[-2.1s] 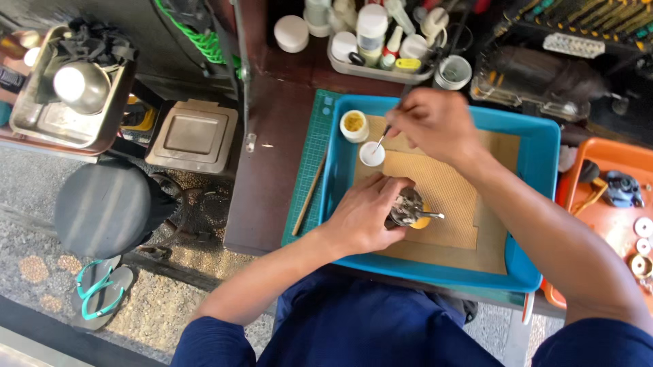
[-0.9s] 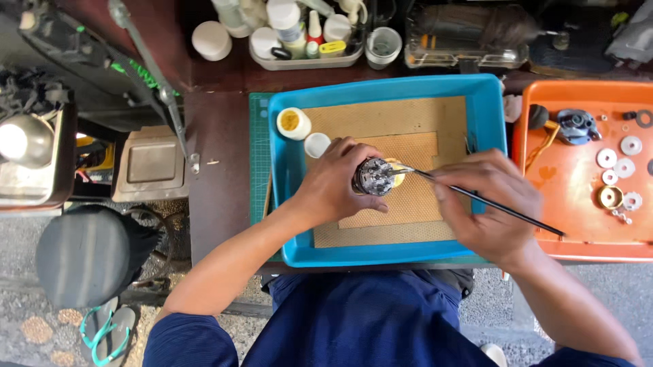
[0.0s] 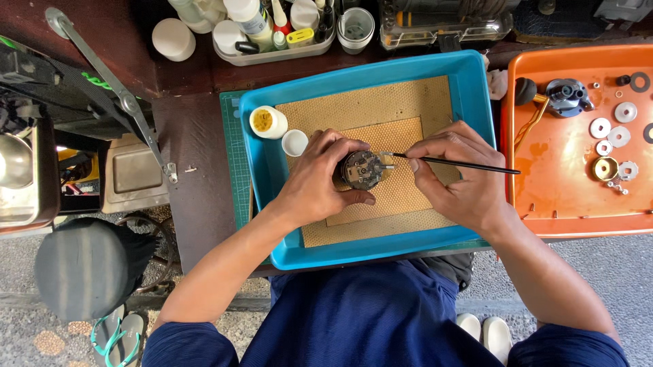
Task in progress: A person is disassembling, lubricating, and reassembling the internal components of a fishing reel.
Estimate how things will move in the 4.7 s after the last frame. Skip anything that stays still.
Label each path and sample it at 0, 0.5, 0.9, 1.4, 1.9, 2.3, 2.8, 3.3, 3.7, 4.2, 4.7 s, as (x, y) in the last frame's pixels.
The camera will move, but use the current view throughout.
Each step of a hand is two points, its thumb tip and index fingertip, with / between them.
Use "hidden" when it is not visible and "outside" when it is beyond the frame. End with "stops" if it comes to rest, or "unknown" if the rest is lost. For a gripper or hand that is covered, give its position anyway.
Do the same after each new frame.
thin black paintbrush: (451, 163) (470, 187) (421, 183) (410, 175) (404, 174) (428, 184) (434, 136) (284, 106) (327, 79) (498, 141) (442, 195)
fishing reel body: (360, 170) (367, 178) (367, 180) (367, 181) (367, 182) (376, 184) (378, 185) (339, 202) (330, 194) (338, 168) (356, 147)
left hand: (378, 203)/(370, 145) (376, 208)/(367, 148) (377, 213)/(363, 158) (377, 216)/(362, 162) (374, 213)/(376, 151) (381, 218)/(383, 158) (384, 217)/(377, 164) (354, 232)/(340, 170) (346, 217)/(325, 167) (355, 191)/(334, 140) (368, 169)/(355, 116)
right hand: (419, 154)/(413, 156) (423, 170)/(423, 170) (382, 173)/(381, 175) (370, 170)/(372, 172) (373, 168)/(376, 176) (390, 179)/(389, 177) (389, 128)/(396, 130) (261, 119)/(264, 120) (296, 89)/(294, 89) (449, 135)/(455, 129) (405, 182)/(410, 180)

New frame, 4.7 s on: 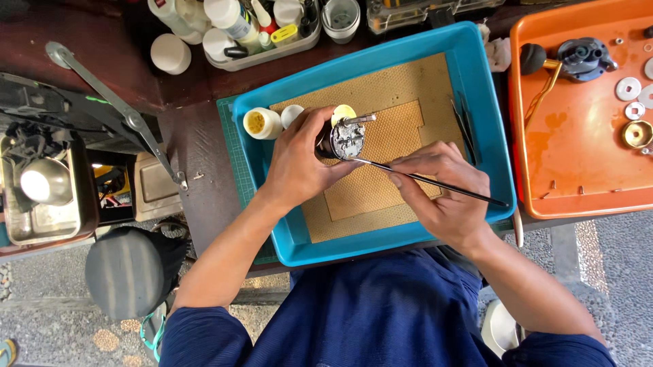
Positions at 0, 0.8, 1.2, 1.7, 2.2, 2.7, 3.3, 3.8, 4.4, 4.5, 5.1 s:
thin black paintbrush: (431, 182) (416, 175) (414, 177) (425, 167) (426, 169) (422, 170) (421, 158) (418, 159) (338, 77) (296, 74) (283, 77)
fishing reel body: (345, 140) (343, 140) (343, 140) (340, 141) (339, 144) (337, 145) (337, 147) (336, 149) (353, 182) (352, 182) (349, 172)
left hand: (360, 161)/(340, 108) (358, 159)/(337, 106) (358, 160)/(336, 110) (355, 161)/(334, 113) (355, 161)/(333, 115) (353, 164)/(330, 117) (345, 167)/(331, 119) (345, 168)/(331, 118) (353, 213)/(343, 164) (349, 212)/(344, 159) (348, 200)/(341, 155)
right hand: (392, 172)/(395, 169) (379, 160)/(379, 159) (379, 164)/(378, 165) (392, 154)/(393, 155) (392, 157)/(392, 160) (390, 161)/(389, 162) (392, 147)/(394, 147) (391, 148)/(392, 151) (314, 78)/(316, 80) (289, 80)/(293, 83) (317, 86)/(336, 88)

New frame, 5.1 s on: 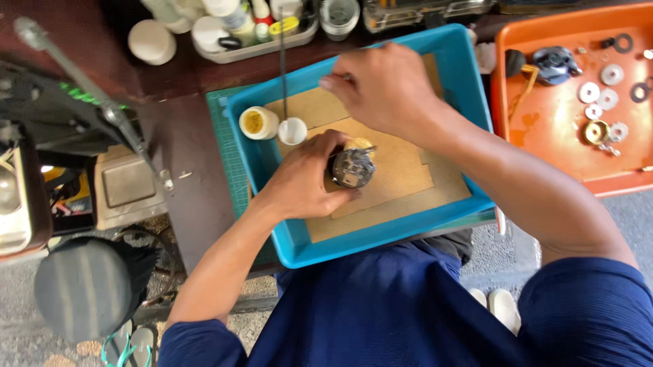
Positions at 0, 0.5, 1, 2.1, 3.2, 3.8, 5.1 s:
fishing reel body: (352, 167) (384, 156) (389, 159) stops
small metal pinion gear: (615, 153) (615, 153) (615, 153) (640, 149) outside (453, 125) (314, 190)
small metal yoke bracket: (605, 148) (605, 148) (605, 148) hidden hidden (452, 122) (295, 196)
left hand: (355, 195)/(348, 150) (406, 188)/(406, 122) (506, 170)/(523, 106) (594, 150)/(598, 141) (598, 146)/(611, 148) (452, 110)/(455, 101) (310, 202)/(301, 179)
right hand: (324, 81)/(341, 83) (460, 161)/(461, 160) outside outside outside (482, 129)/(488, 121) (302, 108)/(299, 114)

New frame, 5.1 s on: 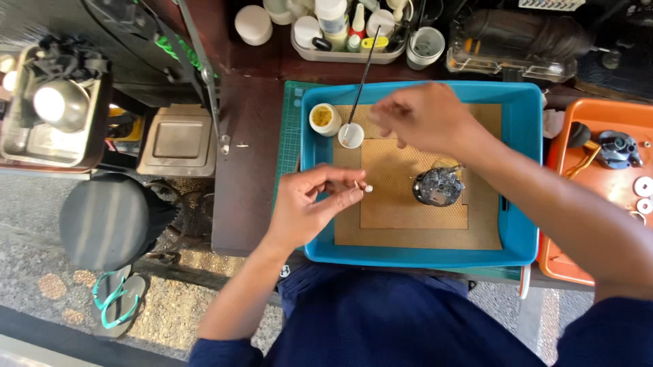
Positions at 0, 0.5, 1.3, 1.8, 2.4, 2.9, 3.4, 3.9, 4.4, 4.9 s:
thin black paintbrush: (363, 80) (393, 49) (501, 179) (526, 197) (531, 221) (519, 222) (543, 220) (592, 225) (586, 228) (549, 231)
small metal pinion gear: (368, 189) (328, 164) (381, 158) (418, 168) (434, 172) (439, 157) (450, 160) (479, 182) (477, 191) (479, 191)
small metal yoke bracket: (358, 186) (322, 168) (373, 161) (408, 170) (423, 174) (429, 165) (441, 170) (470, 182) (469, 189) (472, 190)
left hand: (367, 196)/(366, 174) (321, 176)/(318, 162) (376, 167)/(370, 146) (407, 177)/(408, 153) (422, 178)/(425, 157) (427, 167)/(430, 146) (440, 168)/(438, 148) (466, 182)/(482, 171) (455, 182)/(487, 182) (464, 191)/(487, 183)
right hand: (383, 113)/(376, 119) (344, 86)/(346, 88) (420, 174)/(425, 168) (460, 179)/(466, 180) (477, 192)/(483, 191) (473, 185)/(478, 188) (492, 184)/(495, 191) (546, 198)/(541, 202) (545, 203)/(539, 206) (514, 204)/(515, 207)

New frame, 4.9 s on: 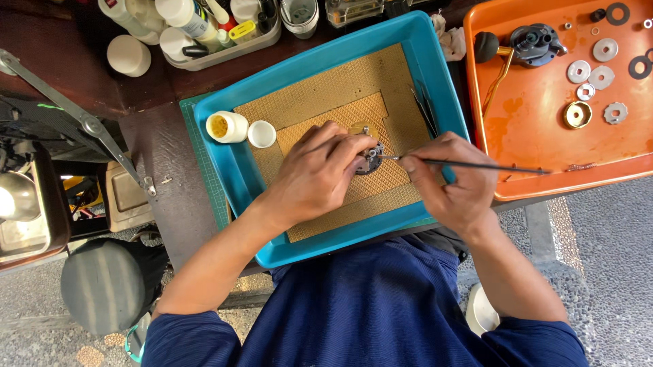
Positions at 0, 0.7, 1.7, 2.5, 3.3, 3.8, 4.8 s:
thin black paintbrush: (464, 165) (428, 179) (420, 183) (243, 86) (333, 61) (409, 153) (393, 155)
fishing reel body: (366, 156) (365, 153) (369, 152) (325, 190) (327, 175) (327, 163) (324, 166)
left hand: (360, 158)/(376, 143) (368, 180)/(360, 113) (374, 182)/(357, 117) (315, 223)/(293, 162) (327, 202)/(309, 149) (334, 188)/(328, 130) (331, 184)/(325, 132)
right hand: (407, 155)/(410, 158) (382, 157)/(382, 163) (366, 161)/(366, 166) (219, 114)/(221, 106) (302, 68)/(316, 93) (375, 161)/(378, 162) (353, 154)/(354, 163)

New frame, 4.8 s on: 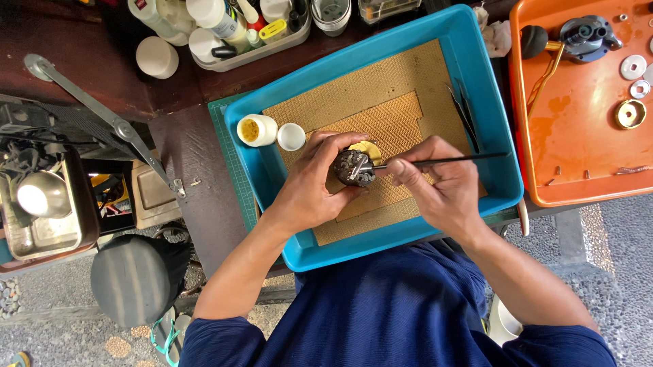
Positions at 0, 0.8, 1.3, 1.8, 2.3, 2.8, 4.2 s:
thin black paintbrush: (436, 161) (440, 162) (439, 160) (442, 163) (443, 160) (443, 162) (249, 108)
fishing reel body: (354, 168) (355, 167) (355, 165) (357, 167) (356, 167) (356, 168) (346, 184)
left hand: (366, 189)/(362, 136) (367, 190)/(360, 133) (366, 189)/(364, 131) (367, 188)/(365, 134) (367, 188)/(365, 133) (367, 188)/(364, 132) (363, 215)/(338, 166)
right hand: (393, 160)/(393, 168) (397, 158)/(400, 171) (402, 154)/(403, 169) (403, 156)/(405, 173) (403, 155)/(406, 172) (403, 157)/(404, 173) (233, 130)/(236, 127)

